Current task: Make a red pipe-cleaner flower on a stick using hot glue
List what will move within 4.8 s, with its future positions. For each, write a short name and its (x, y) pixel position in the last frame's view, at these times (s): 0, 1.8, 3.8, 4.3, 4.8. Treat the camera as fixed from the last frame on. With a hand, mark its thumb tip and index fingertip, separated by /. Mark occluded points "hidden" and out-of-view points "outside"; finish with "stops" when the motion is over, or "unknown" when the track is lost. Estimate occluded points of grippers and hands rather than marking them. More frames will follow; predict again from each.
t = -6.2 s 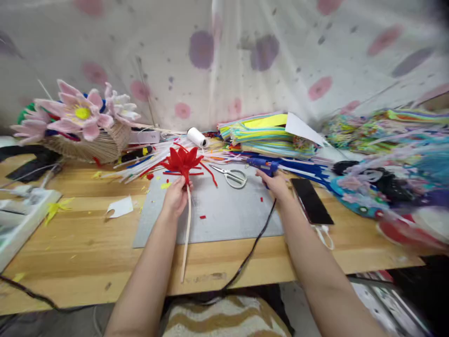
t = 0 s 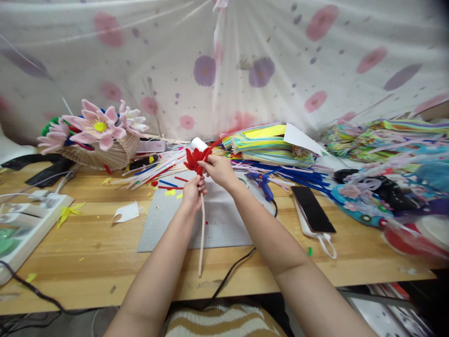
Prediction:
red pipe-cleaner flower on a stick: (197, 167) (201, 166) (205, 161) (202, 165) (199, 168)
long red pipe cleaner: (223, 139) hidden hidden (174, 167) (214, 142)
right hand: (199, 162)/(202, 170) (205, 172)/(207, 184) unknown

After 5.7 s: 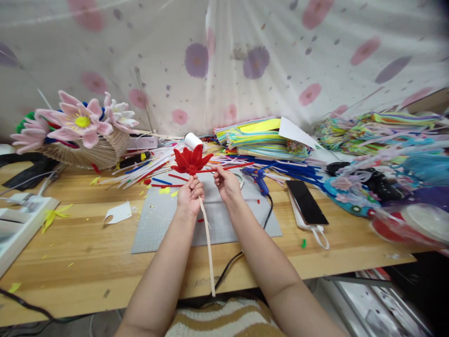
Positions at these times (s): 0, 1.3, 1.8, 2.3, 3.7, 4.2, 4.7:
red pipe-cleaner flower on a stick: (192, 167) (205, 162) (197, 161) (190, 169) (200, 167) (194, 168) (182, 169)
long red pipe cleaner: (223, 169) hidden hidden (200, 149) hidden hidden hidden
left hand: (193, 177)/(194, 178) (203, 175)/(201, 173) (202, 175)/(199, 175) (195, 179)/(194, 180) (199, 179)/(198, 172) (200, 178)/(198, 181) (195, 182)/(194, 183)

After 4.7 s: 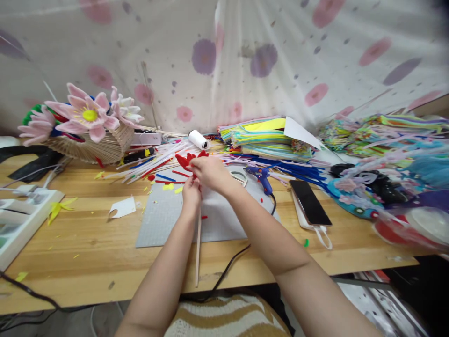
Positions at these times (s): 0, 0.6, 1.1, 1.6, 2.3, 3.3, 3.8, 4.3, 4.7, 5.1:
red pipe-cleaner flower on a stick: (188, 165) (207, 172) (209, 170) (211, 170) (214, 167) (204, 160) (198, 154) (201, 161) (204, 163) (202, 167)
left hand: (200, 179)/(199, 180) (207, 183)/(202, 185) (209, 183)/(208, 175) (212, 182)/(212, 172) (217, 180)/(215, 172) (209, 170)/(209, 167) (201, 172)/(196, 163) (202, 172)/(201, 164) (207, 174)/(204, 167) (204, 176)/(200, 169)
right hand: (190, 168)/(191, 172) (218, 163)/(215, 164) (227, 167)/(226, 172) (226, 173)/(226, 178) (210, 178)/(209, 181) (209, 163)/(212, 167) (195, 160)/(202, 164) (205, 166)/(207, 170) (208, 166)/(208, 173) (206, 170)/(204, 174)

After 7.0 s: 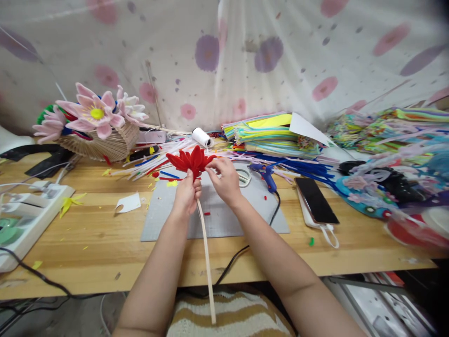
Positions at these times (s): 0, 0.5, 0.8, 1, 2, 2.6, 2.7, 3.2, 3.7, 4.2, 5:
red pipe-cleaner flower on a stick: (193, 167) (191, 165) (193, 167) (193, 166) (191, 165) (194, 168) (194, 168) (194, 165) (194, 165) (197, 168) (203, 165)
left hand: (191, 166)/(195, 180) (194, 165)/(197, 175) (194, 167)/(199, 175) (195, 166)/(199, 174) (195, 167)/(199, 175) (191, 171)/(202, 173) (191, 171)/(201, 172) (196, 167)/(202, 175) (197, 167)/(200, 178) (193, 171)/(202, 172) (201, 165)/(209, 173)
right hand: (208, 168)/(210, 167) (201, 166)/(200, 168) (206, 164)/(204, 165) (202, 167)/(202, 168) (201, 167)/(200, 167) (216, 156)/(215, 157) (223, 153)/(222, 154) (204, 166)/(203, 168) (206, 167)/(204, 168) (235, 153)/(236, 155) (220, 163)/(227, 153)

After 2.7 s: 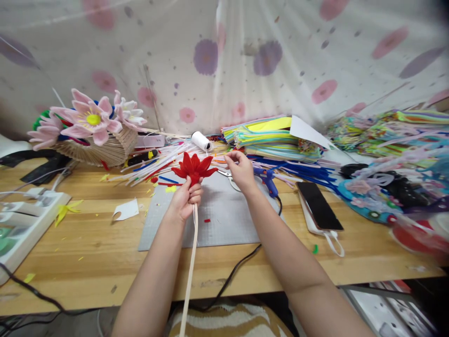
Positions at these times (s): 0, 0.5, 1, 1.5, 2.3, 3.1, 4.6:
red pipe-cleaner flower on a stick: (194, 173) (193, 170) (193, 171) (197, 173) (202, 170) (203, 172) (200, 173)
left hand: (191, 176)/(201, 178) (196, 172)/(201, 181) (196, 173)/(200, 184) (192, 177)/(202, 177) (201, 170)/(208, 178) (199, 170)/(208, 180) unknown
right hand: (223, 157)/(222, 159) (204, 171)/(203, 173) (205, 172)/(204, 173) (235, 158)/(237, 159) (220, 168)/(227, 157) (208, 169)/(216, 151) (204, 176)/(208, 178)

